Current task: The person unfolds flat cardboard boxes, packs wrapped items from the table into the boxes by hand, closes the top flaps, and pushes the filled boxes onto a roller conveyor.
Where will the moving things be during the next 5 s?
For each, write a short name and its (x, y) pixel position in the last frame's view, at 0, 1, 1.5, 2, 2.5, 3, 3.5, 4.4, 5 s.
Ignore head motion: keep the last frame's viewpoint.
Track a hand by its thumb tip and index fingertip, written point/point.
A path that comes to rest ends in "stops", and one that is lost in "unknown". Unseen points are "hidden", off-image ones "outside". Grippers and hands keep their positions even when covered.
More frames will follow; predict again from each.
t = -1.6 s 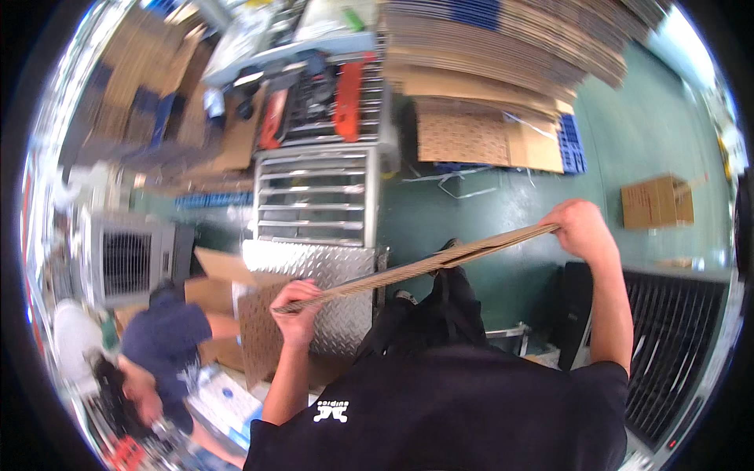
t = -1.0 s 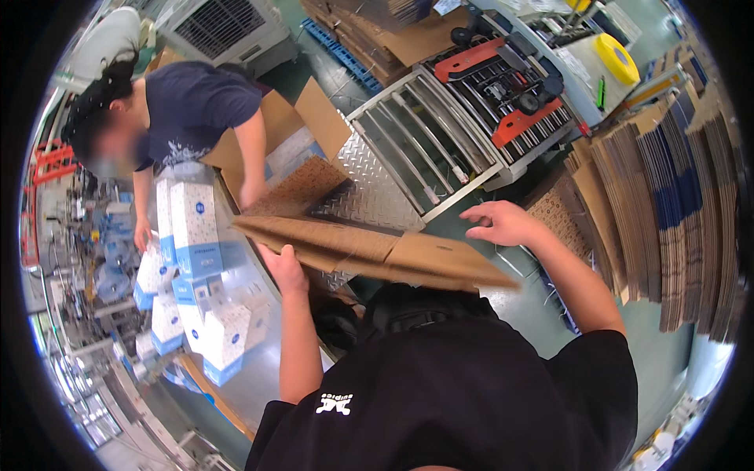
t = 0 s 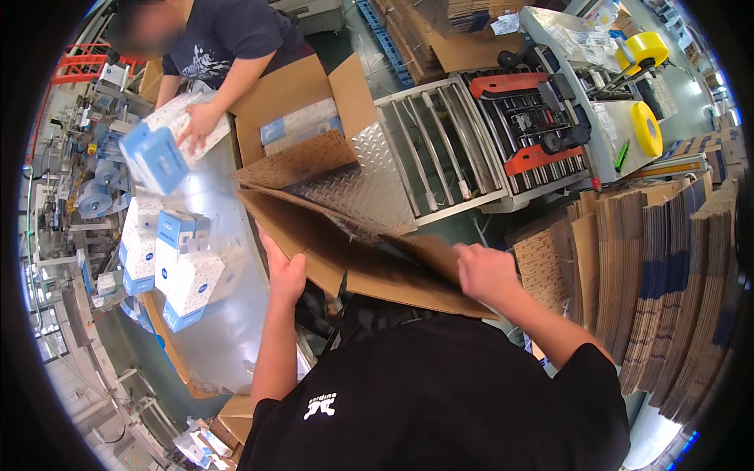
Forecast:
cardboard box with navy top: (365, 259) (340, 233) (400, 172) (390, 202) (323, 223) (307, 216) stops
blue and white tissue pack: (191, 288) (191, 288) (191, 288) (191, 288) (191, 288) (228, 241) (228, 217) (273, 231) (310, 242)
blue and white tissue pack: (179, 235) (179, 235) (179, 235) (179, 235) (179, 235) (186, 244) (222, 238) (369, 240) (344, 214)
blue and white tissue pack: (141, 241) (141, 241) (141, 241) (141, 241) (141, 241) (141, 241) (141, 241) (141, 241) (133, 186)
left hand: (297, 256)/(268, 216) (282, 241)/(270, 222) (284, 226)/(297, 218) (366, 233)/(329, 202) (251, 265)/(226, 247) (177, 237)/(163, 231) (197, 260)/(192, 250) (342, 271)/(351, 261) (166, 201)/(150, 198)
right hand: (465, 261)/(465, 251) (411, 250)/(416, 225) (418, 232)/(420, 218) (451, 198)/(458, 189) (369, 203)/(378, 194) (224, 261)/(195, 239) (232, 223)/(240, 195) (374, 215)/(370, 187) (369, 219)/(367, 212)

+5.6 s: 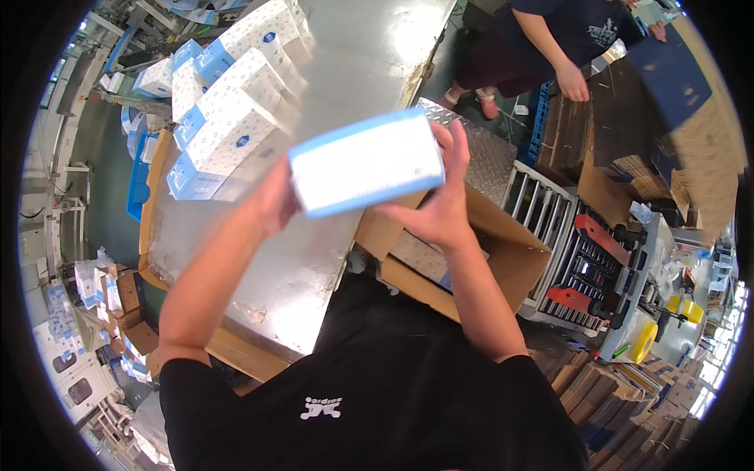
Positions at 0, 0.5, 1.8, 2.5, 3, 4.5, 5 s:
cardboard box with navy top: (465, 259) (449, 247) (449, 248) (449, 248) (449, 248) (449, 248) (435, 282)
blue and white tissue pack: (365, 161) (468, 217) hidden hidden hidden hidden hidden
bunch of three tissue packs: hidden hidden (250, 111) (233, 131) (277, 114) (365, 142) (440, 265)
left hand: (307, 142)/(334, 151) (416, 307)/(415, 300) (275, 372)/(267, 367) (229, 156)/(210, 140) (242, 108)/(243, 97) (288, 219)/(276, 182) (445, 260)/(473, 239)
right hand: (382, 210)/(441, 122) (481, 241)/(495, 220) (448, 231)/(445, 226) (390, 216)/(387, 208) (265, 172)/(268, 151) (415, 232)/(418, 183) (475, 344)/(476, 349)

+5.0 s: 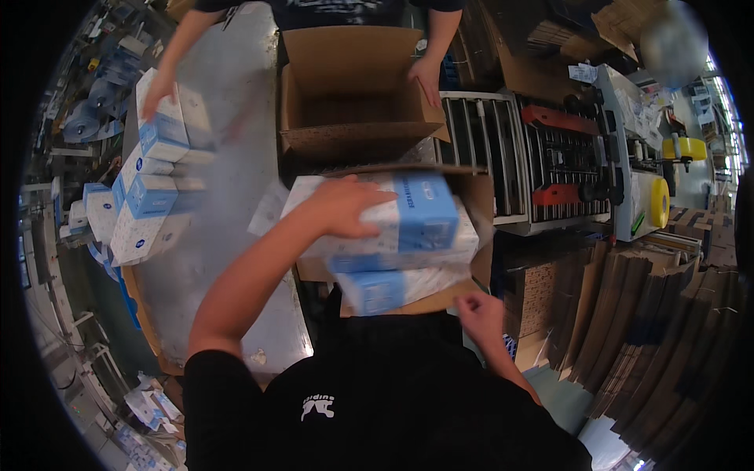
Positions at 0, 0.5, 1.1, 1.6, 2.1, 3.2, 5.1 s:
cardboard box with navy top: (395, 253) (394, 236) (418, 230) (414, 224) (435, 216) (534, 153) hidden
bunch of three tissue packs: (383, 235) (397, 234) (433, 223) (422, 218) (422, 218) hidden hidden
left hand: (370, 231)/(392, 196) (352, 211)/(327, 189) (416, 272)/(408, 234) (341, 224)/(337, 224) (476, 200)/(493, 170) (511, 136)/(492, 125) (587, 254)/(613, 208)
right hand: (458, 299)/(463, 303) (480, 241)/(500, 219) (513, 236)/(514, 236) (456, 273)/(460, 239) (476, 227)/(512, 221) (550, 130)/(568, 125) unknown

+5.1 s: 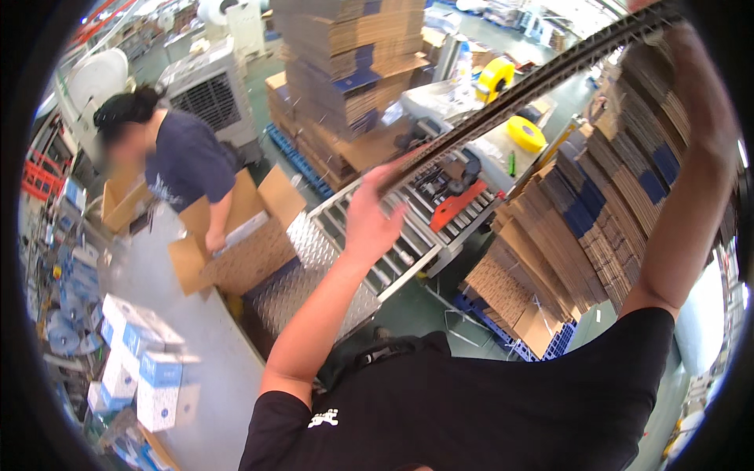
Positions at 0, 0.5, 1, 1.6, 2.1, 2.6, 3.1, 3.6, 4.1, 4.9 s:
cardboard box with navy top: (524, 94) (309, 290) (321, 304) (357, 320) (307, 342) (356, 267) (347, 301) (312, 329) (324, 294) (324, 288)
left hand: (404, 215)/(383, 176) (285, 285)/(280, 285) (257, 337)/(226, 329) (348, 307)/(342, 277) (236, 334)/(224, 331) (273, 334)/(284, 335) (297, 335)/(280, 323) (250, 420)/(243, 419) outside outside
right hand: (630, 23)/(621, 2) (392, 256)/(388, 247) (391, 250)/(382, 244) (429, 338)/(409, 327) (380, 304)/(383, 291) (384, 306)/(357, 284) (389, 256)/(387, 240) (348, 292)/(343, 288) (359, 262)/(353, 260) (355, 263)/(351, 260)

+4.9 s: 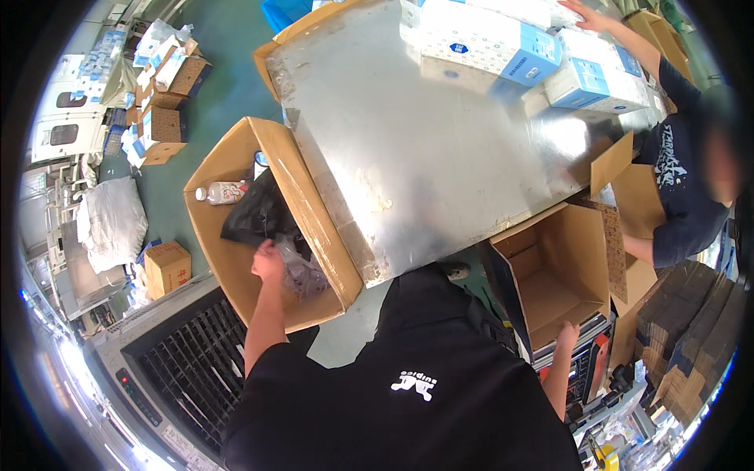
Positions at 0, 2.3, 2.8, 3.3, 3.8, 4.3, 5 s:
cardboard box with navy top: (554, 277) (539, 264) (565, 276) (565, 276) (565, 276) (565, 276) (535, 277)
bunch of three tissue packs: (489, 35) (489, 35) (489, 35) (494, 23) (487, 87) (581, 115) (562, 306)
right hand: (566, 321)/(568, 314) (559, 319)/(562, 308) (597, 309)/(614, 303) (473, 70)/(472, 81) (519, 128)/(530, 128) (571, 183)/(565, 166) (512, 371)/(504, 380)

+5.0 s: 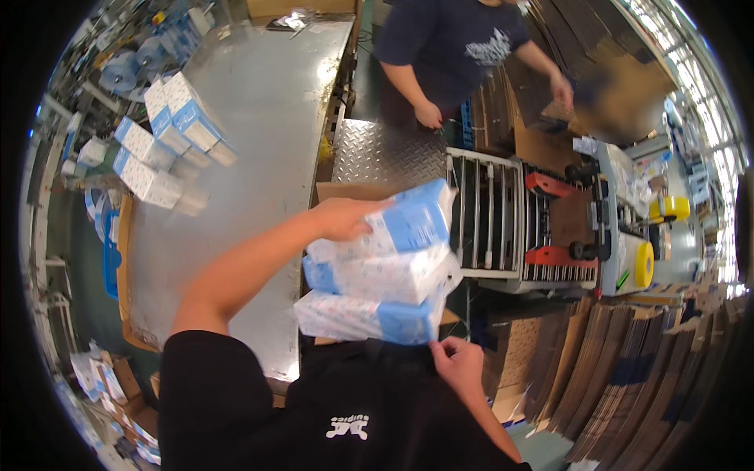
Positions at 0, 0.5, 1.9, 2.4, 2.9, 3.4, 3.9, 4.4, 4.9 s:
cardboard box with navy top: (377, 259) (386, 261) (386, 261) (386, 261) (386, 261) (386, 261) (386, 261) (386, 261) (380, 274)
bunch of three tissue packs: (379, 265) (381, 253) (369, 249) (381, 257) (328, 232) (328, 232) (328, 232) hidden hidden
blue and white tissue pack: hidden hidden (143, 174) (143, 174) (141, 172) (168, 184) (182, 184) (248, 142) (389, 230)
blue and white tissue pack: hidden hidden (172, 143) (172, 143) (189, 137) (215, 151) (222, 178) (340, 161) (419, 267)
blue and white tissue pack: (163, 115) (163, 115) (163, 115) (163, 115) (163, 115) (196, 102) (249, 155) (420, 171) (407, 315)
left hand: (372, 232)/(392, 203) (365, 252)/(373, 205) (351, 292)/(356, 274) (253, 214)/(251, 190) (163, 171)/(139, 170) (204, 210)/(174, 195) (185, 198)/(202, 198) (249, 234)/(235, 184) (342, 248)/(366, 229)
right hand: (431, 342)/(438, 352) (396, 283)/(424, 250) (376, 241)/(401, 227) (421, 243)/(427, 245) (195, 109)/(191, 104) (229, 128)/(234, 109) (234, 156)/(244, 157) (356, 258)/(357, 227) (459, 349)/(470, 338)

